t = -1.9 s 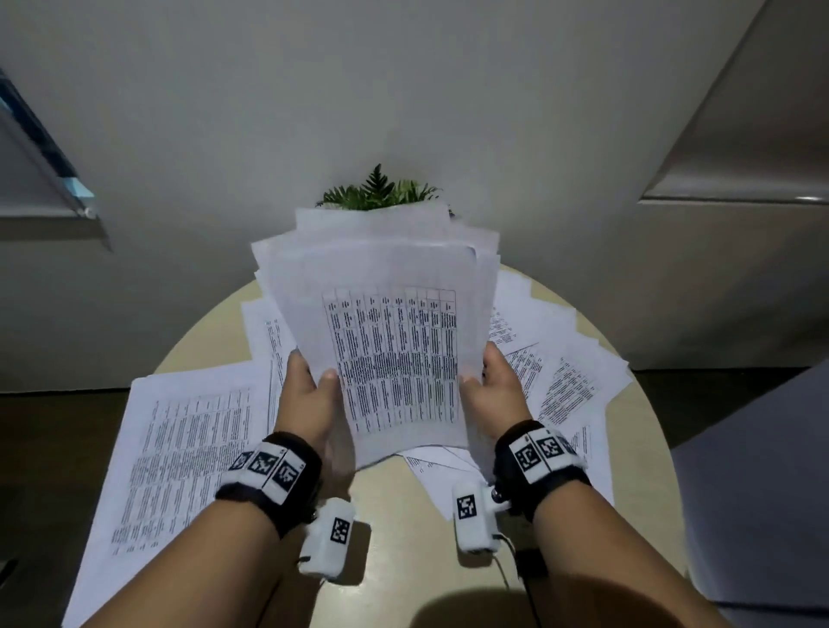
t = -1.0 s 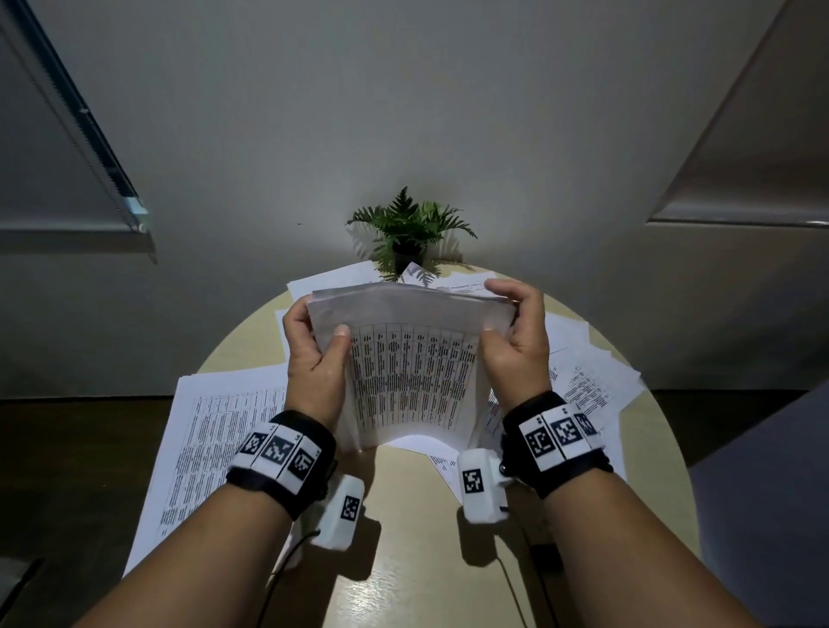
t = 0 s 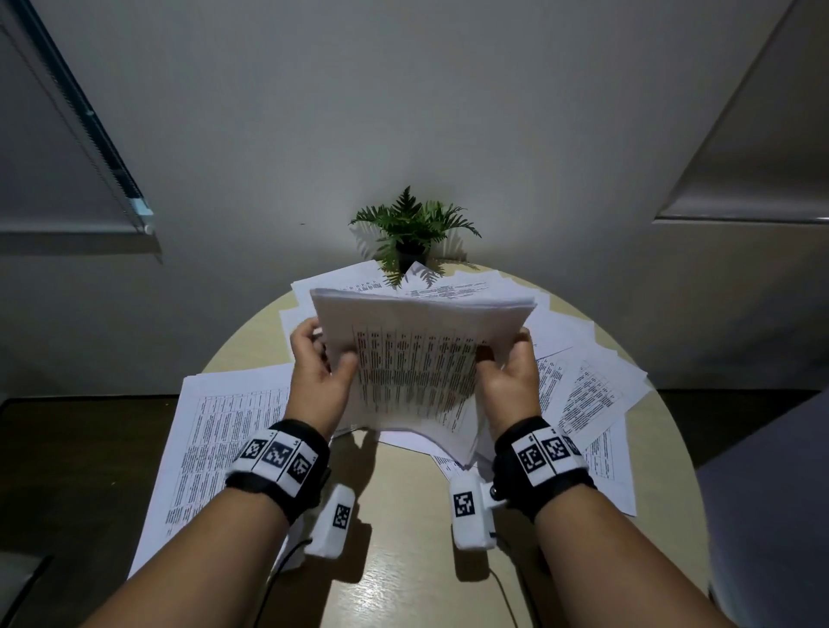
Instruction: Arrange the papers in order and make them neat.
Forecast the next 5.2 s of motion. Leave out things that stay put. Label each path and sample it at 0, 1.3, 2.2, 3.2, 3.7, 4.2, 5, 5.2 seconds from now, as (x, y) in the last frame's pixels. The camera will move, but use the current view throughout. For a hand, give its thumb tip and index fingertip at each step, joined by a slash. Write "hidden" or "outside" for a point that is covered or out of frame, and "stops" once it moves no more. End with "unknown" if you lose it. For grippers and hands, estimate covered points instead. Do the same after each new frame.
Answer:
sheaf of printed papers: (417, 369) (217, 459) (304, 418) stops
sheaf of printed papers: hidden (487, 343) (487, 343) (487, 343) (503, 355) (523, 368) (517, 360) (515, 374)
loose printed sheets: (570, 375) (570, 375) (477, 370) (500, 389) (520, 398) (503, 432) stops
left hand: (350, 353)/(331, 318) (173, 496)/(152, 472) (386, 386)/(353, 379) (468, 449)/(450, 450) (450, 348)/(430, 336) (456, 333)/(438, 332) (443, 344)/(426, 320) (433, 387)/(426, 382)
right hand: (479, 349)/(485, 326) (297, 483)/(305, 437) (573, 420)/(590, 389) (630, 426)/(611, 404) (592, 403)/(605, 382) (617, 409)/(615, 407) (629, 394)/(633, 363) (631, 382)/(624, 368)

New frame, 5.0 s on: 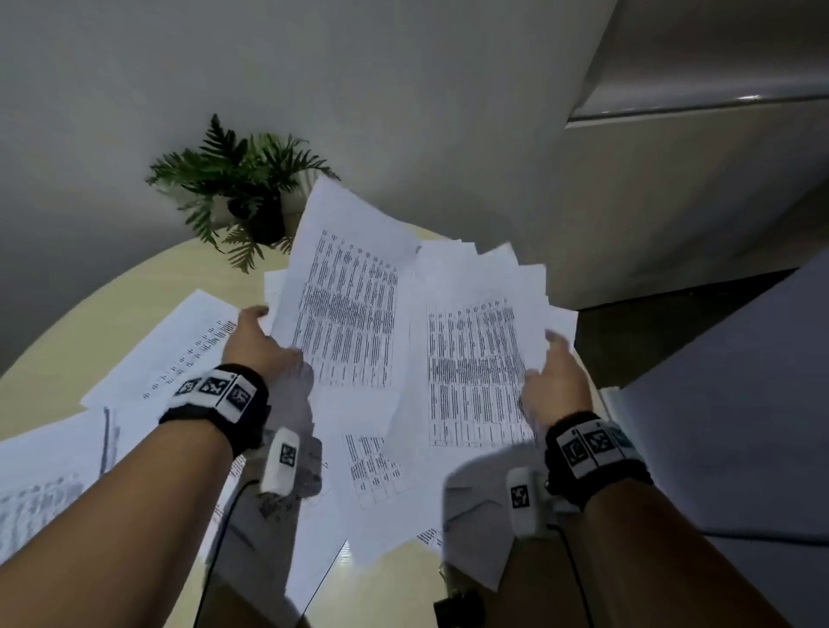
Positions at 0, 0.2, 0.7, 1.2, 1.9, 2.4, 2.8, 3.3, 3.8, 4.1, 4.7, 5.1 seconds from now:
sheaf of printed papers: (408, 343) (404, 365) (381, 333) (391, 410) (422, 389) (425, 423) (422, 432) (399, 434) (393, 449) (395, 390) (314, 276) (325, 376)
left hand: (295, 350)/(268, 319) (285, 416)/(273, 411) (215, 439)/(232, 378) (324, 450)/(283, 413) (335, 423)/(304, 378) (290, 400)/(292, 407) (291, 375)/(292, 353) (240, 418)/(221, 399) (205, 457)/(204, 449) (213, 468)/(187, 449) (213, 476)/(214, 447) (228, 496)/(232, 477)
right hand: (538, 375)/(542, 331) (537, 364)/(529, 344) (516, 320)/(513, 290) (475, 396)/(460, 377) (476, 387)/(475, 378) (475, 399)/(475, 378) (464, 391)/(461, 386) (443, 396)/(445, 378) (449, 406)/(447, 396) (479, 371)/(458, 350) (465, 316)/(449, 269) (386, 369)/(395, 376)

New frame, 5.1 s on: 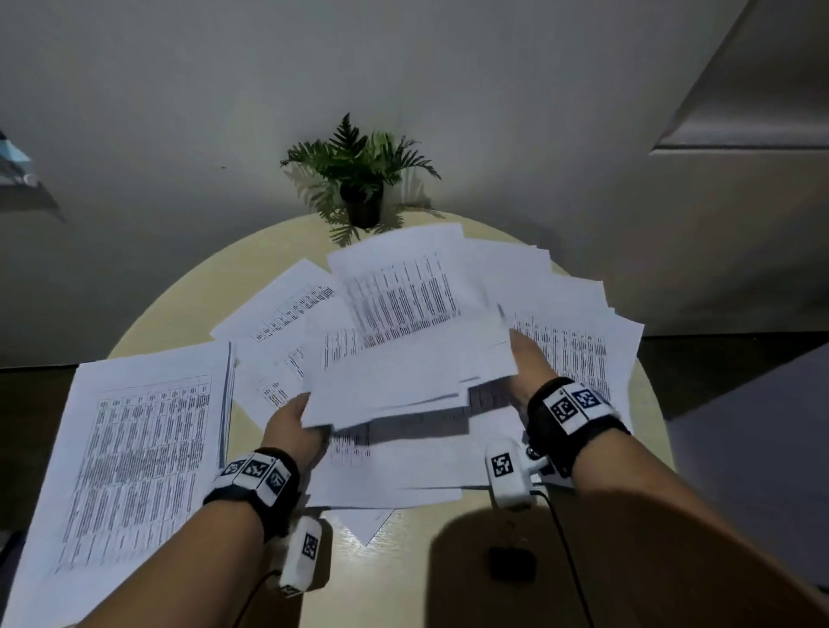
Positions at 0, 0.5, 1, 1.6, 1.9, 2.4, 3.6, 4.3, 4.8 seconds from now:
sheaf of printed papers: (408, 343) (399, 397) (369, 350) (343, 359) (334, 368) (339, 367) (166, 474) (165, 467) (136, 468)
left hand: (324, 424)/(328, 410) (332, 403)/(309, 374) (294, 396)/(297, 362) (264, 404)/(244, 359) (204, 312)/(173, 280) (223, 335)/(191, 300) (37, 560)/(52, 521) (37, 544)/(59, 478) (248, 412)/(221, 389)
right hand: (474, 338)/(476, 348) (449, 391)/(454, 364) (421, 363)/(439, 329) (414, 382)/(424, 322) (421, 299)/(409, 238) (413, 343)/(416, 318) (231, 504)/(221, 461) (201, 514)/(211, 456) (411, 381)/(409, 373)

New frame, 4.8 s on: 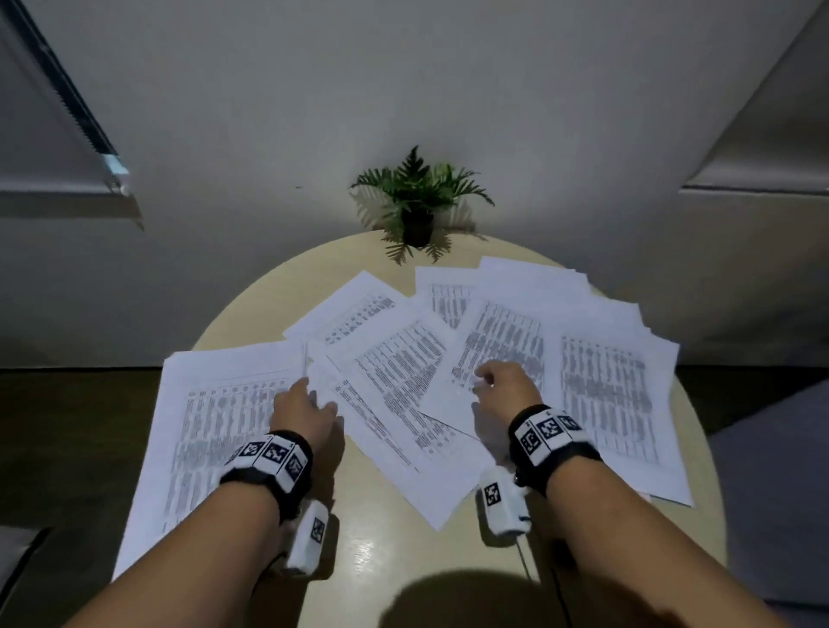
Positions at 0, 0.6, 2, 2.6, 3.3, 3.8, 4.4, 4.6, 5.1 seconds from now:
sheaf of printed papers: (606, 395) (578, 392) (542, 314) (484, 387) (448, 390) (473, 373) (439, 371) (433, 406) (403, 405)
left hand: (332, 403)/(303, 382) (401, 423)/(384, 387) (403, 401)/(383, 407) (376, 409)/(341, 374) (388, 409)/(356, 359) (370, 405)/(371, 388) (351, 415)/(349, 410) (383, 410)/(364, 414) (355, 407)/(352, 399)
right hand: (480, 381)/(475, 375) (627, 422)/(653, 407) (657, 316)/(649, 313) (562, 390)/(557, 372) (565, 379)/(579, 364) (594, 358)/(588, 360) (538, 359)/(534, 343) (512, 413)/(501, 393) (472, 412)/(476, 361)

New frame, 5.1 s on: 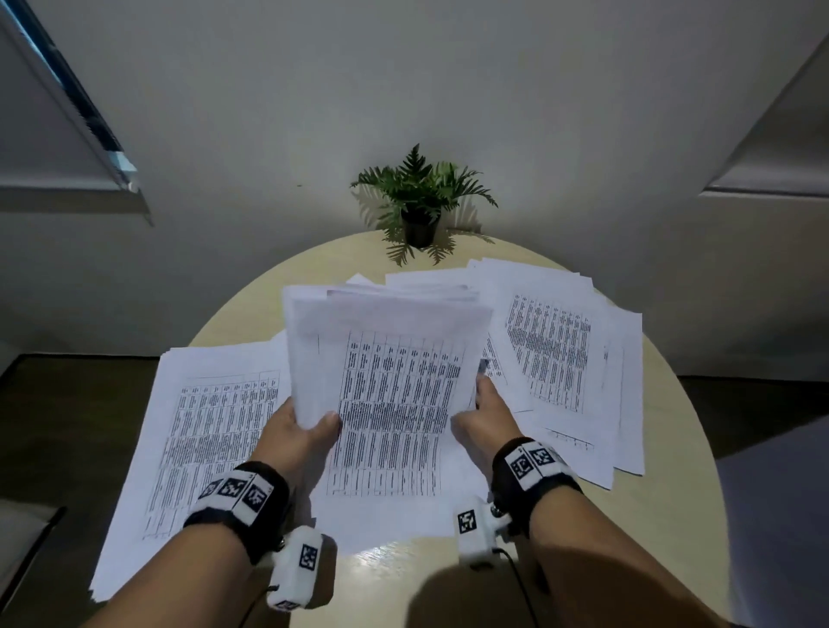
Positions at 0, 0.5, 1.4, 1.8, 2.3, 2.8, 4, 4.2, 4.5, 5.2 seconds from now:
sheaf of printed papers: (389, 412) (402, 322) (404, 347) (406, 336) (406, 342) (401, 335) (218, 456) (209, 449) stops
sheaf of printed papers: (548, 350) (548, 350) (548, 350) (548, 350) (548, 350) (548, 350) (548, 350) (548, 350) (548, 350) (512, 375)
loose printed sheets: (447, 281) (447, 281) (447, 281) (447, 281) (447, 281) (447, 281) (447, 281) (447, 281) (447, 281) (527, 445)
left hand: (335, 414)/(332, 406) (354, 335)/(328, 310) (304, 283)/(303, 258) (335, 343)/(320, 298) (340, 367)/(334, 351) (322, 378)/(325, 361) (143, 492)/(131, 460) (197, 445)/(170, 406) (335, 395)/(308, 387) (389, 400)/(385, 376)
right hand: (458, 424)/(467, 370) (473, 355)/(482, 321) (463, 322)/(498, 269) (476, 326)/(485, 302) (454, 386)/(471, 351) (465, 369)/(463, 367) (274, 482)/(280, 426) (319, 427)/(316, 402) (486, 379)/(494, 368) (588, 398)/(615, 381)

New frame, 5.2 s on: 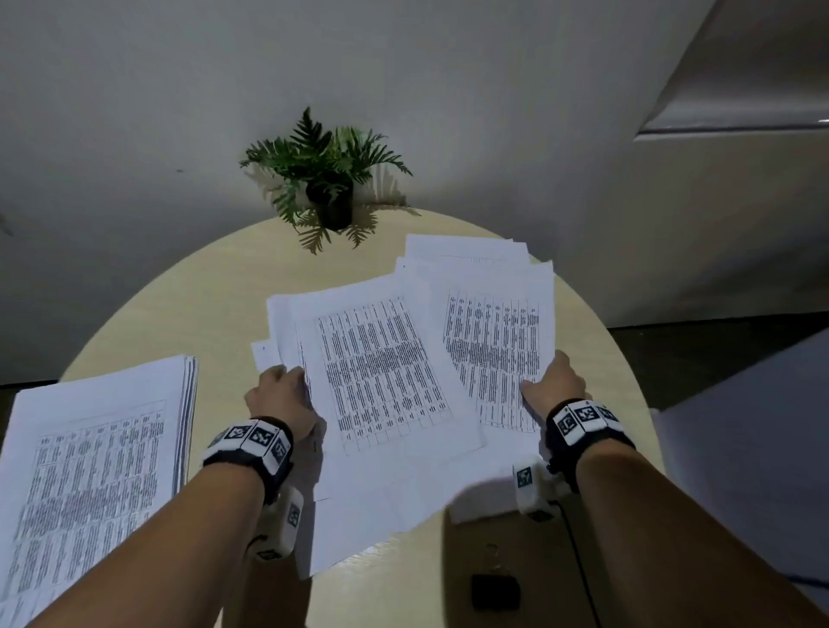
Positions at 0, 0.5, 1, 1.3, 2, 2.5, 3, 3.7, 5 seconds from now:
sheaf of printed papers: (447, 363) (452, 317) (404, 350) (401, 379) (376, 399) (354, 338) (333, 347) (339, 328) (119, 506)
loose printed sheets: (427, 473) (456, 273) stops
left hand: (304, 415)/(302, 386) (319, 419)/(300, 410) (289, 418)/(283, 417) (252, 437)/(236, 390) (311, 434)/(308, 414) (269, 410)/(265, 368) (232, 382)/(173, 333) (257, 406)/(258, 398) outside
right hand: (524, 381)/(553, 358) (545, 337)/(544, 335) (535, 306)/(527, 285) (502, 343)/(497, 351) (449, 407)/(444, 367) (400, 367)/(415, 322) (403, 345)/(412, 265) (391, 387)/(391, 388) (161, 525)/(186, 464)

